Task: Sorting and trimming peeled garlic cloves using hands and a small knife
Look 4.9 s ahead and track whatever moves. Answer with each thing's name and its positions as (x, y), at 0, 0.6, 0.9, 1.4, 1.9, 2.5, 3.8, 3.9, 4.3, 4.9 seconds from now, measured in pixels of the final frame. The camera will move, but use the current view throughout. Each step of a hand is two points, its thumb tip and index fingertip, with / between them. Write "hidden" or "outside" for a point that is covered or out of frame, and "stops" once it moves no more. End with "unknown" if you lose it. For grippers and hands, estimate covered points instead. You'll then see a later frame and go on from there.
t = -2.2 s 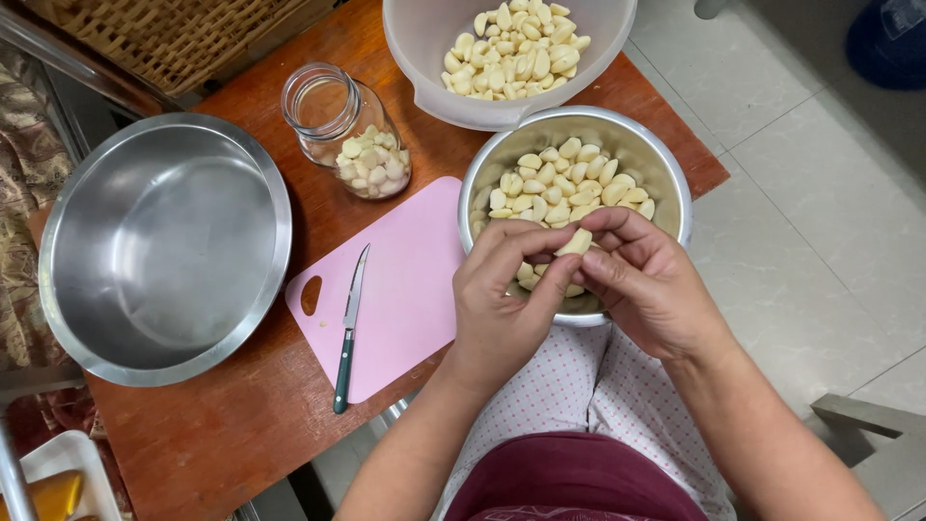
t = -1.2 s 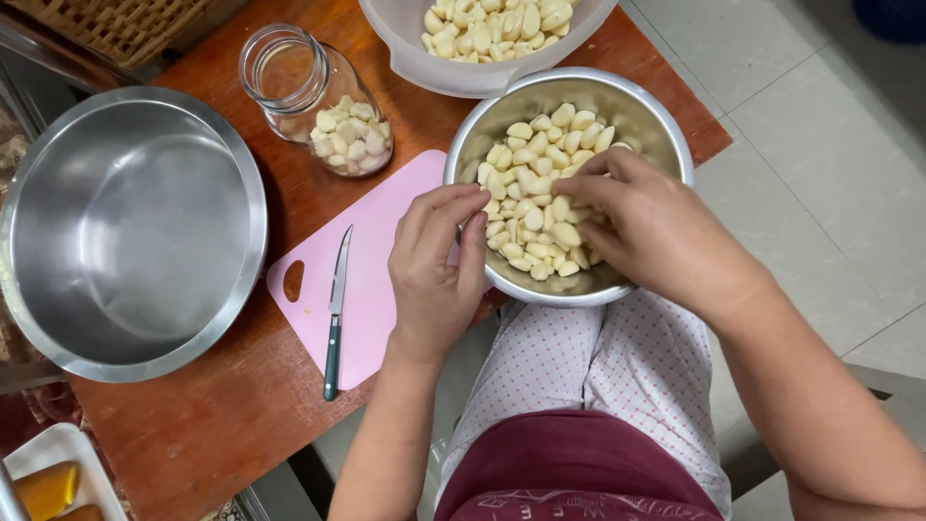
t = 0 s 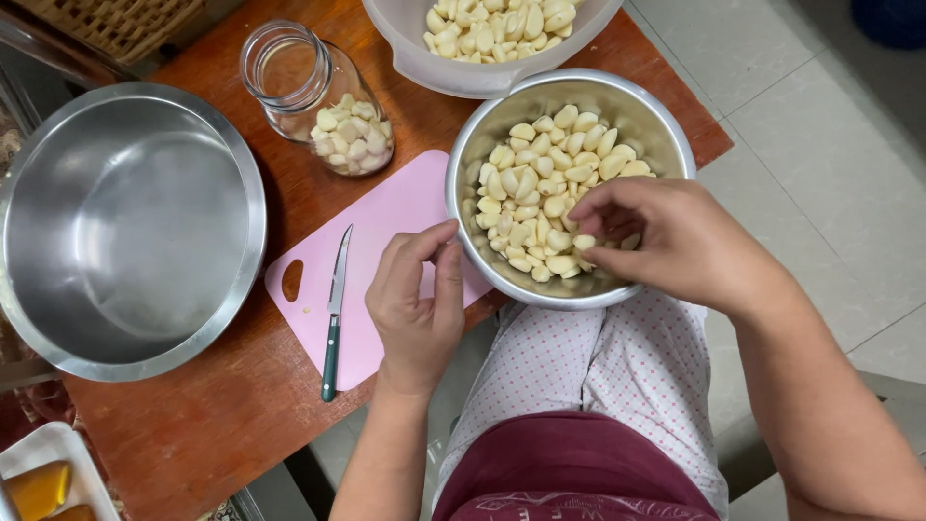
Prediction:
peeled garlic clove: (584, 243) (588, 255) (587, 260) (587, 257) (586, 265) (603, 263) (460, 243) (458, 249) (449, 274) (515, 288)
peeled garlic clove: hidden hidden hidden hidden hidden hidden hidden hidden (531, 233) (565, 271)
left hand: (451, 247)/(451, 226) (580, 269)/(575, 248) (582, 272)/(573, 258) (573, 266)/(577, 249) (545, 258)/(554, 264) (420, 211)/(440, 189) (442, 237)/(477, 234) (428, 236)/(463, 253) (483, 237)/(498, 229) (542, 274)/(545, 265)
right hand: (586, 262)/(573, 226) (595, 277)/(594, 231) (594, 280)/(595, 239) (593, 275)/(594, 240) (596, 284)/(602, 239) (614, 259)/(609, 244) (586, 217)/(565, 193) (545, 251)/(529, 223) (538, 244)/(531, 229) (559, 284)/(573, 259)

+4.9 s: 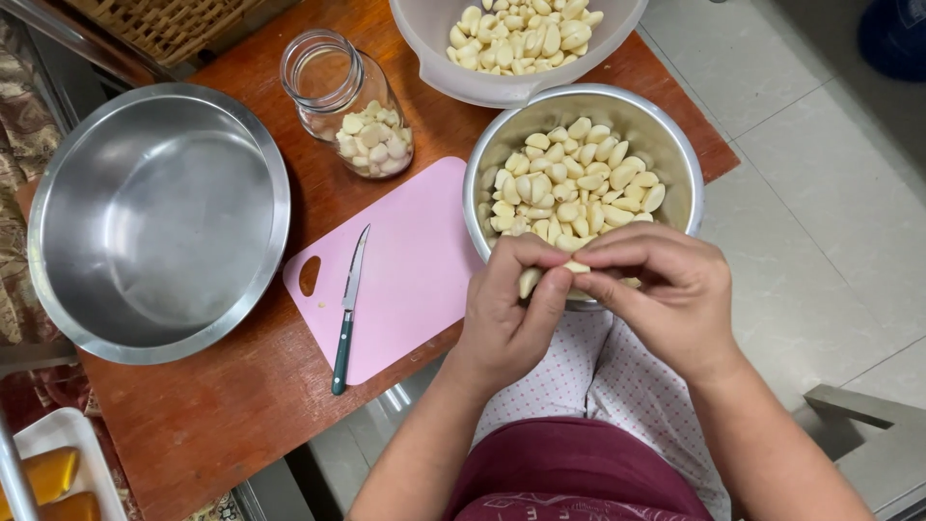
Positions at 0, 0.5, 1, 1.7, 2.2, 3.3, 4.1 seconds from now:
peeled garlic clove: (576, 268) (573, 264) (576, 270) (582, 312) (573, 341) hidden hidden
peeled garlic clove: hidden hidden hidden hidden hidden (588, 247) (569, 262)
left hand: (554, 269)/(557, 261) (528, 253)/(537, 270) (579, 273)/(562, 257) (563, 228)/(539, 248) (522, 226)/(514, 170) (450, 255)/(447, 222) (544, 247)/(533, 214)
right hand: (569, 281)/(584, 258) (578, 276)/(591, 258) (580, 294)/(601, 268) (575, 325)/(584, 311) (585, 329)/(552, 338) (589, 255)/(592, 238) (578, 287)/(575, 245)

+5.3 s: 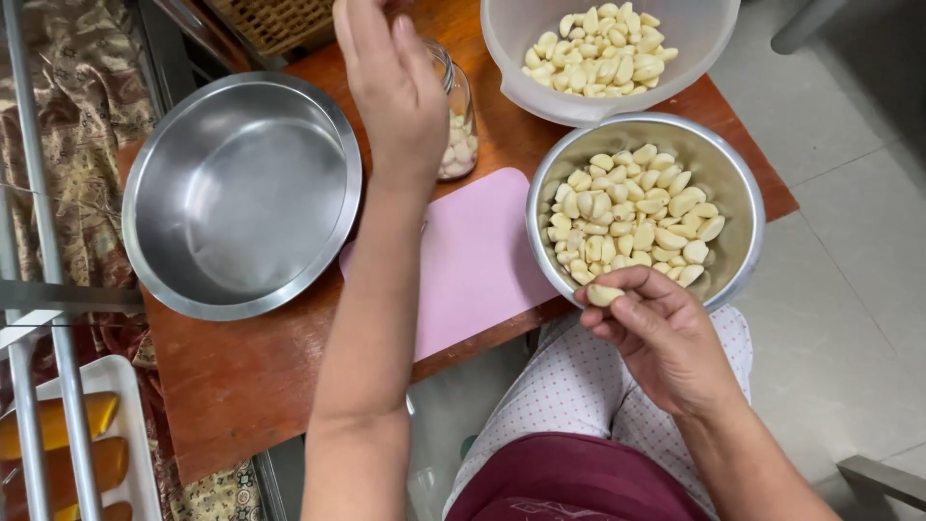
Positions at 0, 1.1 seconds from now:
peeled garlic clove: (603, 294) (474, 283)
left hand: (393, 22)/outside (436, 376)/(435, 328)
right hand: (612, 304)/(599, 286) (477, 290)/(471, 275)

